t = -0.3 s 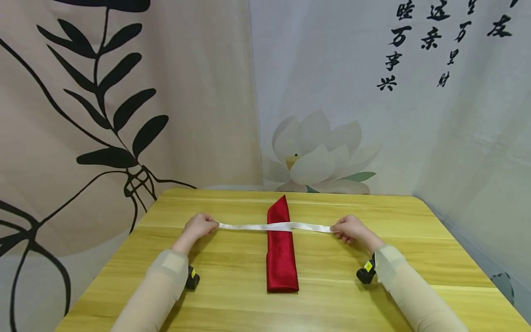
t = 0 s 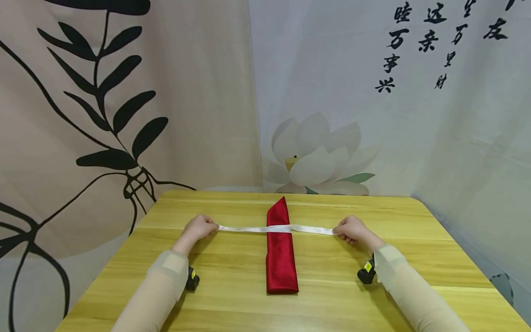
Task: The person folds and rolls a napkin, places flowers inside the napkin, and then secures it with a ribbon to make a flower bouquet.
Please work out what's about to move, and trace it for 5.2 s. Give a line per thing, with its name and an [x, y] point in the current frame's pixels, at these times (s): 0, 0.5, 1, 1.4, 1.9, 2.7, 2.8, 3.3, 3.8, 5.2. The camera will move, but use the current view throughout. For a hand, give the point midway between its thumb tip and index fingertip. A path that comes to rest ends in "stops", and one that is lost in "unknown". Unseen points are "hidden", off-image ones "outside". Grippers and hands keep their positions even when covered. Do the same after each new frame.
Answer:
left hand: [211, 228] [212, 229] [235, 219] [265, 224] [268, 227] [269, 228] stops
right hand: [331, 233] [333, 233] [324, 218] [292, 221] [285, 226] [289, 227] [288, 226] [291, 222] [294, 220] [273, 233]

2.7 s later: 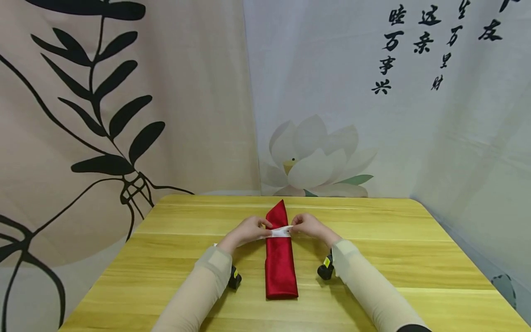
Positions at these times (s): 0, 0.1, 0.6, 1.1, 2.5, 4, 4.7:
right hand: [287, 230] [287, 229] [290, 225] [292, 223] [272, 236] [274, 237] [288, 233]

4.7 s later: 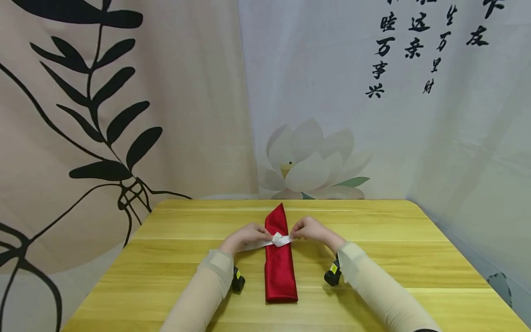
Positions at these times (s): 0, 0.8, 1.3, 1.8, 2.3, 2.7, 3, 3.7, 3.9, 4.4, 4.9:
right hand: [286, 236] [281, 237] [274, 240] [272, 239] [284, 235] [280, 240] [277, 241] [279, 236] stops

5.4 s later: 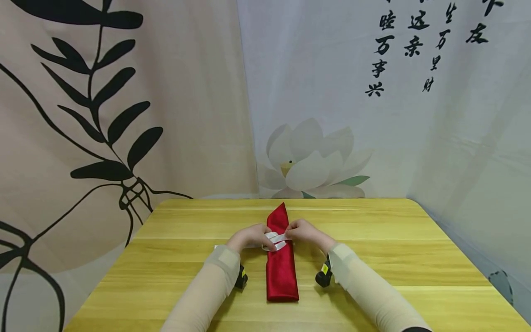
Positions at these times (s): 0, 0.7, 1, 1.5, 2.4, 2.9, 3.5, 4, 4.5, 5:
left hand: [269, 246] [269, 244] [270, 243] [270, 243] [264, 240] [251, 242] [250, 242] [242, 241] [240, 242] [236, 241]
right hand: [282, 235] [282, 234] [281, 234] [282, 237] [286, 233] [291, 232] [289, 226] [301, 229] [314, 236] [324, 239]

